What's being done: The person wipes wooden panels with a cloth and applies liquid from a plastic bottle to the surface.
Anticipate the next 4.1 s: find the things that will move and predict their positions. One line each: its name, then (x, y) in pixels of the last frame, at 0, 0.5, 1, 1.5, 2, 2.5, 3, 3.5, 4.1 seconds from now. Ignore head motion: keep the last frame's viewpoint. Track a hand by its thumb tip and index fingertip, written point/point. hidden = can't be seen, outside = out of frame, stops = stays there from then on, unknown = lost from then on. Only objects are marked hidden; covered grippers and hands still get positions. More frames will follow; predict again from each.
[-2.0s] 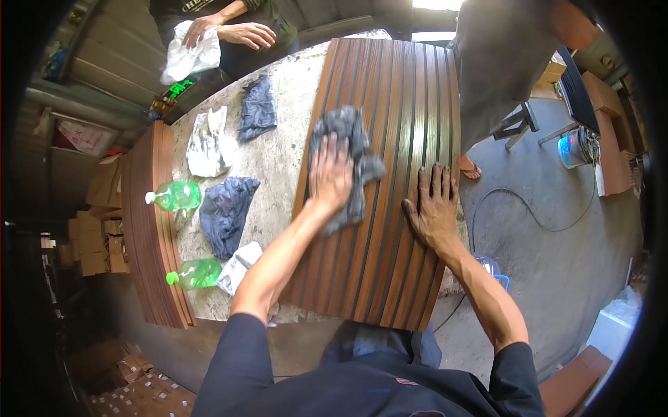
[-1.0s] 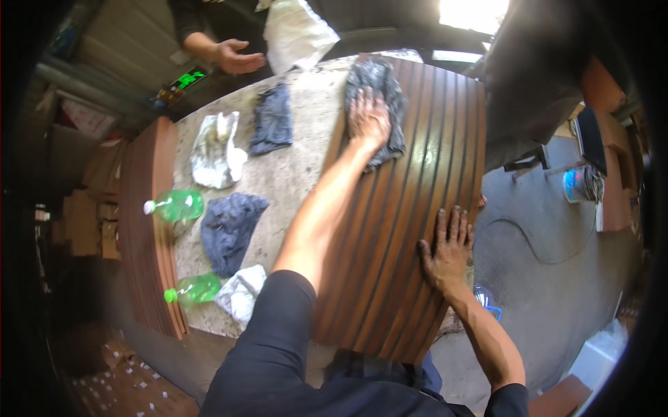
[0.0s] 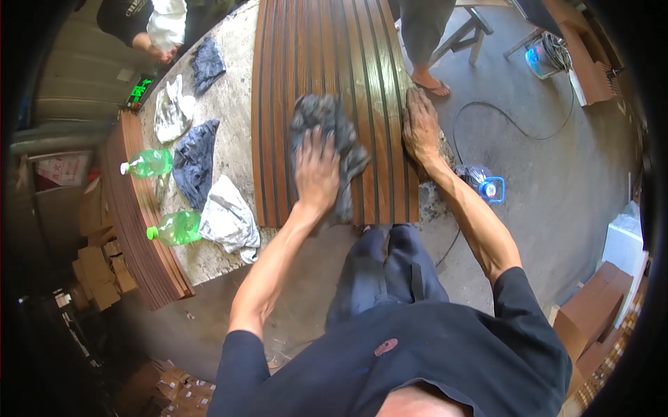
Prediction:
dark grey stained cloth: (329, 146) (370, 170) (373, 77) (381, 157) (388, 141) (390, 152) (387, 118) (363, 10) (358, 10)
left hand: (336, 158)/(331, 134) (375, 192)/(379, 167) (388, 77)/(382, 58) (396, 186)/(392, 159) (386, 130)/(367, 108) (317, 186)/(292, 167) (317, 203)/(293, 183) (312, 221)/(290, 199) (319, 214)/(295, 191)
right hand: (408, 114)/(410, 90) (409, 112)/(412, 89) (404, 113)/(408, 87) (402, 114)/(405, 89) (411, 118)/(416, 94) (374, 200)/(378, 167) (367, 144)/(372, 110) (342, 21)/(350, 1) (351, 28)/(349, 12)

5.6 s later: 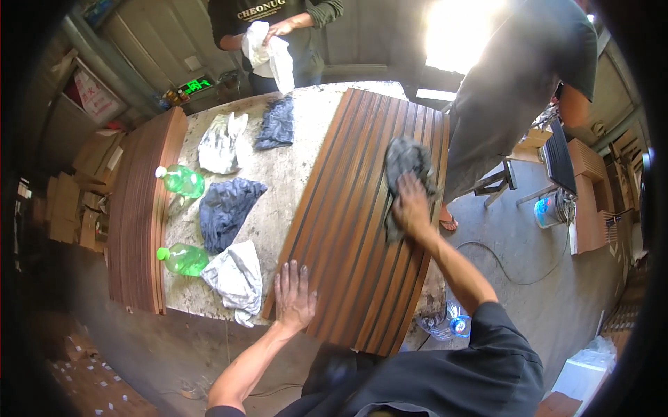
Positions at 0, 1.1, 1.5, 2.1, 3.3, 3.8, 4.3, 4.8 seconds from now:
dark grey stained cloth: (409, 179) (372, 102) (336, 184) (322, 225) (435, 246) (410, 235) (374, 247) (329, 249)
grooved brown wooden panel: (367, 208) (367, 208) (365, 230) (367, 239) (376, 232) (382, 218) (379, 208) (374, 201)
left hand: (313, 295)/(303, 268) (314, 305)/(302, 277) (307, 285)/(297, 263) (273, 348)/(264, 335) (303, 302)/(303, 281) (305, 298)/(305, 278) (312, 292)/(307, 276) (314, 289)/(302, 271)
right hand: (397, 201)/(401, 178) (352, 107)/(363, 93) (329, 212)/(327, 188) (317, 246)/(313, 223) (419, 263)/(432, 244) (391, 257)/(400, 234) (362, 270)/(362, 247) (325, 283)/(323, 260)

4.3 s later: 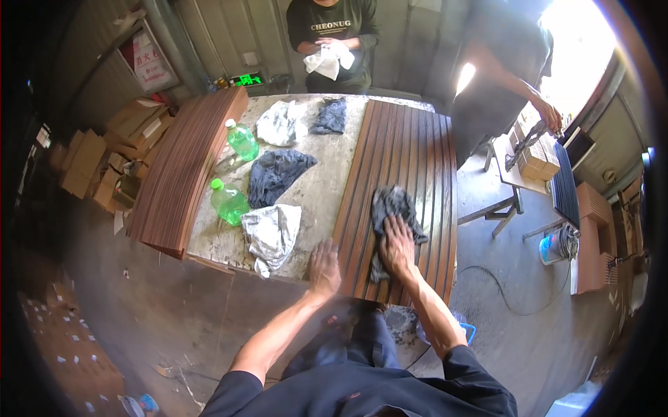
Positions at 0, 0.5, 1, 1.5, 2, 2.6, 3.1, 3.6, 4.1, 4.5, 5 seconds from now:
dark grey stained cloth: (395, 224) (357, 220) (352, 221) (362, 213) (372, 129) (370, 130) (374, 230) (388, 132) (392, 122) (388, 221) (410, 163)
left hand: (334, 260)/(333, 243) (337, 256)/(328, 239) (337, 256)/(324, 237) (345, 264)/(333, 244) (346, 274)/(335, 250) (345, 269)/(334, 246) (345, 264)/(337, 241) (337, 278)/(330, 249) (338, 273)/(331, 250) stops
right hand: (382, 244)/(384, 224) (348, 251)/(349, 230) (342, 248)/(344, 227) (352, 237)/(355, 216) (360, 138)/(366, 126) (359, 143)/(365, 129) (367, 257)/(369, 234) (378, 140)/(383, 128) (380, 130)/(387, 120) (376, 249)/(384, 226) (399, 173)/(406, 158)

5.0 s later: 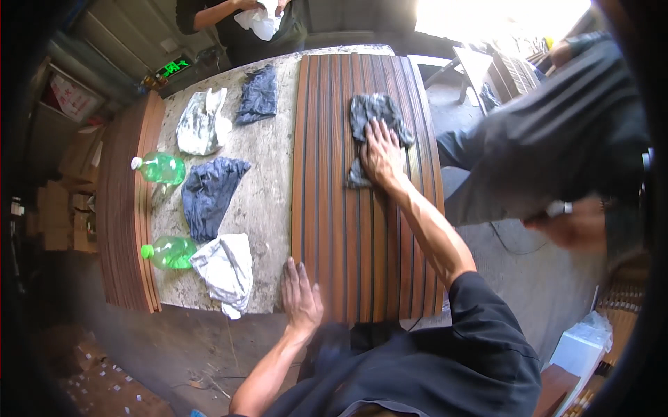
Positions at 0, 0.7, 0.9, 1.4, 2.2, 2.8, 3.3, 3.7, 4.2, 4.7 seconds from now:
dark grey stained cloth: (377, 130) (372, 88) (382, 150) (410, 247) (393, 65) (423, 156) (367, 259) (322, 154) (325, 67) (355, 136)
left hand: (314, 286)/(300, 263) (312, 290)/(298, 267) (313, 277)/(299, 256) (312, 272)/(298, 253) (314, 290)/(297, 267) (313, 273)/(297, 252) (306, 261)/(293, 243) (318, 280)/(300, 258) (318, 290)/(305, 269) (306, 292)/(293, 274)
right hand: (365, 147)/(370, 123) (357, 101)/(366, 82) (366, 173)/(374, 148) (398, 267)/(404, 241) (380, 66)/(386, 54) (411, 175)/(423, 154) (342, 297)/(347, 272) (304, 178)/(300, 155) (302, 75)/(308, 60) (364, 164)/(357, 140)

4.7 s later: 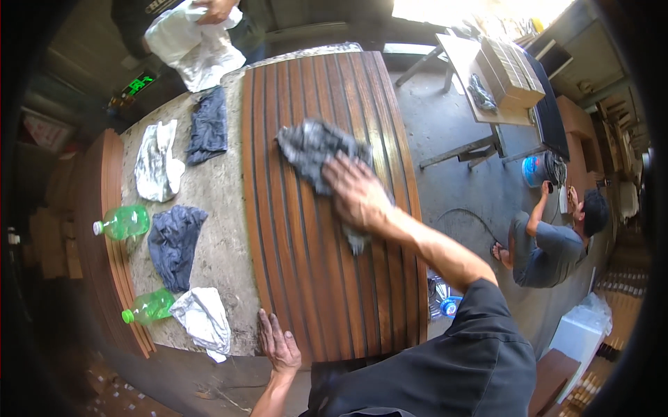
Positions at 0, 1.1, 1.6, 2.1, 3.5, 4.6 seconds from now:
dark grey stained cloth: (326, 162) (340, 359) (407, 356) (299, 342) (222, 322) (215, 269)
white stained cloth: (204, 320) (204, 320) (204, 320) (204, 320) (215, 311) (240, 350)
grooved brown wooden panel: (332, 198) (363, 218) (344, 215) (356, 221) (341, 219) (341, 219)
left hand: (287, 332)/(273, 315) (307, 326)/(302, 305) (315, 304)/(322, 283) (318, 302)/(324, 279) (220, 313)/(208, 305) (175, 316)/(153, 300)
right hand: (338, 194)/(328, 166) (357, 373)/(347, 359) (425, 347)/(428, 337) (294, 346)/(312, 338) (259, 308)/(237, 301) (257, 355)/(258, 340)

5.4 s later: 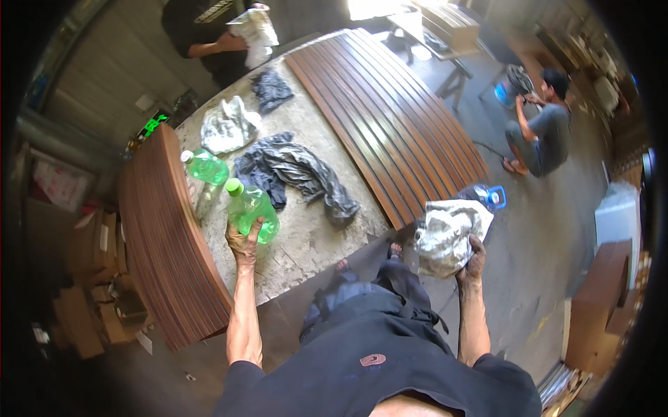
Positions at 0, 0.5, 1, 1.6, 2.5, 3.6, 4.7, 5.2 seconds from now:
white stained cloth: (451, 236) (471, 219) (481, 207) (483, 201) (484, 190) (476, 187) (463, 178) (389, 78)
green plastic bottle with green cap: (252, 212) (377, 216) (425, 201) (419, 196) (361, 229) (360, 124) (361, 84) (310, 142)
left hand: (262, 217)/(246, 204) (365, 227)/(355, 206) (411, 209)/(403, 192) (408, 202)/(394, 186) (356, 237)/(343, 222) (357, 130)/(341, 123) (361, 84)/(355, 78) (317, 156)/(296, 148)
right hand: (470, 236)/(462, 225) (485, 227)/(479, 220) (490, 211)/(483, 204) (492, 204)/(485, 198) (495, 193)/(489, 185) (486, 190)/(479, 182) (477, 184)/(470, 178) (374, 96)/(369, 83)

